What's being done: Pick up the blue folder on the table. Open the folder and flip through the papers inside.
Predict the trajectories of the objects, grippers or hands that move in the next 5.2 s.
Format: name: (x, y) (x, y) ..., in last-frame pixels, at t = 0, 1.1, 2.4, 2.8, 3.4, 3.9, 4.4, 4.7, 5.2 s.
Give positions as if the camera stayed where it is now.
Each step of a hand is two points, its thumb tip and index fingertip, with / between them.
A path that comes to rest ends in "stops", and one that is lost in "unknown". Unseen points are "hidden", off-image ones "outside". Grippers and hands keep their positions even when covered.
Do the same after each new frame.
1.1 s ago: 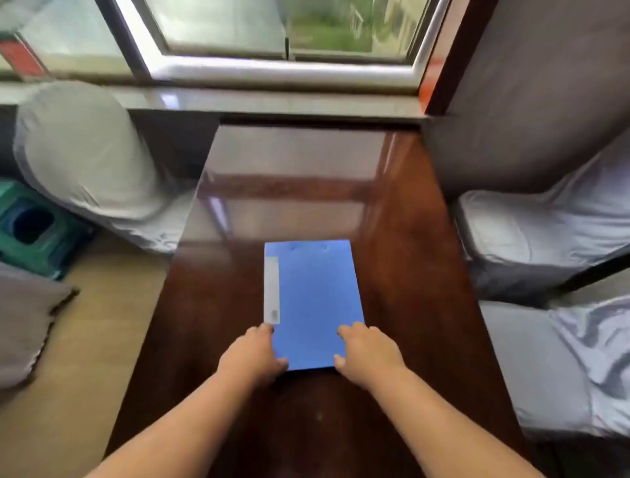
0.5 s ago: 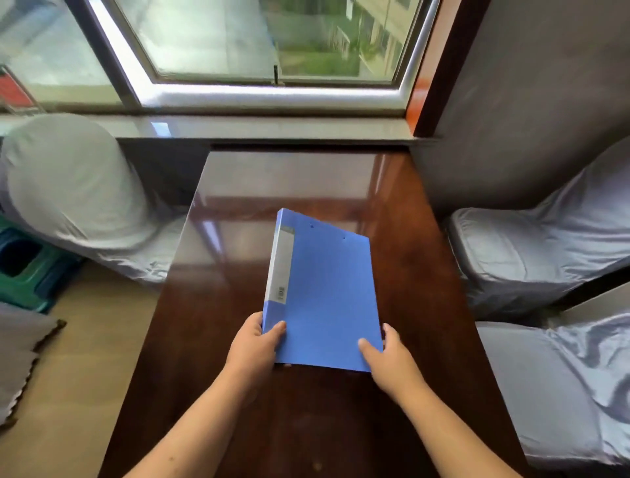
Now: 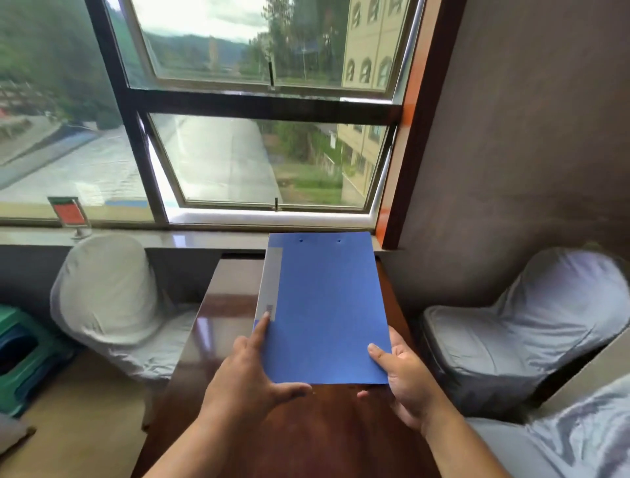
blue folder with clipped menu pages: (323, 307) (295, 301) (288, 302) (303, 293) (285, 290) (277, 287) (284, 283) (278, 284) (298, 280)
left hand: (314, 392)/(264, 309) (231, 345)/(241, 380) (330, 360)/(325, 360) (254, 335)/(248, 354) (328, 369)/(306, 346) (361, 379)/(327, 335) (329, 347)/(314, 360) (335, 351)/(329, 366) (226, 332)/(221, 352)
right hand: (370, 346)/(362, 324) (408, 358)/(393, 349) (399, 357)/(380, 345) (421, 348)/(402, 336) (414, 347)/(393, 334) (409, 355)/(381, 332) (420, 357)/(390, 332) (413, 354)/(395, 332) (440, 358)/(422, 331)

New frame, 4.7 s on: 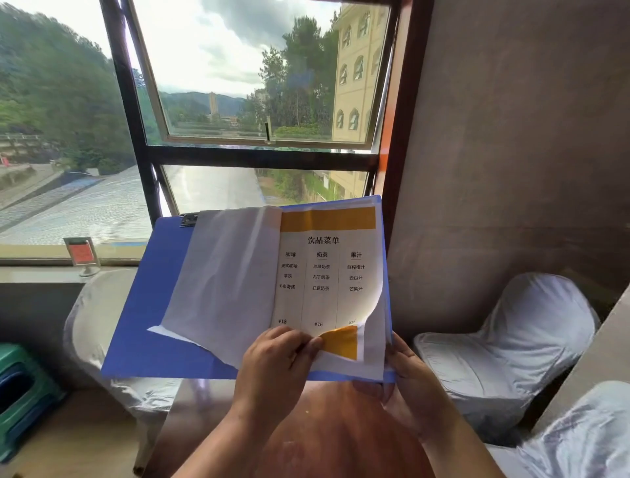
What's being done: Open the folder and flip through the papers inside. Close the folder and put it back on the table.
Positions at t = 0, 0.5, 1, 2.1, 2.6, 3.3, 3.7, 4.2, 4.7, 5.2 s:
blue folder with clipped menu pages: (274, 294) (289, 291) (285, 289) (289, 278) (284, 272) (284, 272) (289, 268) (315, 274) (324, 320) outside
left hand: (315, 338)/(312, 351) (236, 326)/(230, 346) (213, 342)/(187, 357) (242, 330)/(237, 341) (225, 333)/(227, 347) (226, 335)/(228, 351) (253, 324)/(254, 328) (265, 322)/(258, 315) (285, 379)/(277, 375) outside
right hand: (375, 342)/(363, 329) (396, 346)/(383, 327) (391, 340)/(379, 323) (396, 328)/(381, 314) (392, 319)/(378, 309) (389, 319)/(376, 308) (380, 324)/(366, 312) (378, 301)/(358, 298) (371, 362)/(365, 350) outside

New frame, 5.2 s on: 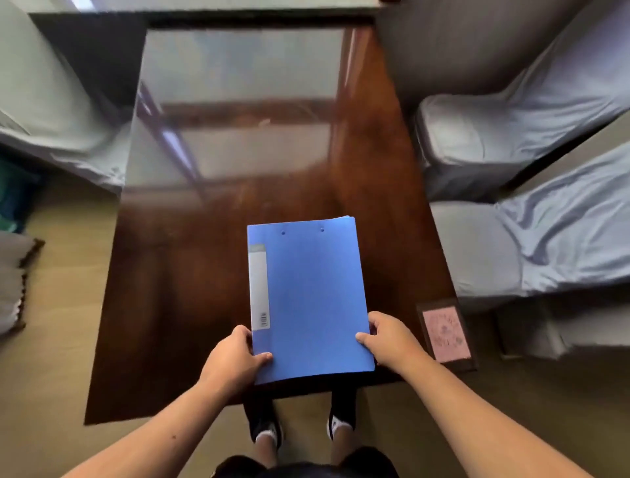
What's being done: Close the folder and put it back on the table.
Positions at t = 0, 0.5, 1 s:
blue folder with clipped menu pages: (307, 298) (312, 319) (367, 313)
left hand: (272, 353)/(253, 346) (281, 371)/(260, 369) (340, 361)/(319, 360)
right hand: (359, 335)/(360, 333) (358, 354)/(371, 349) (370, 361)/(383, 353)

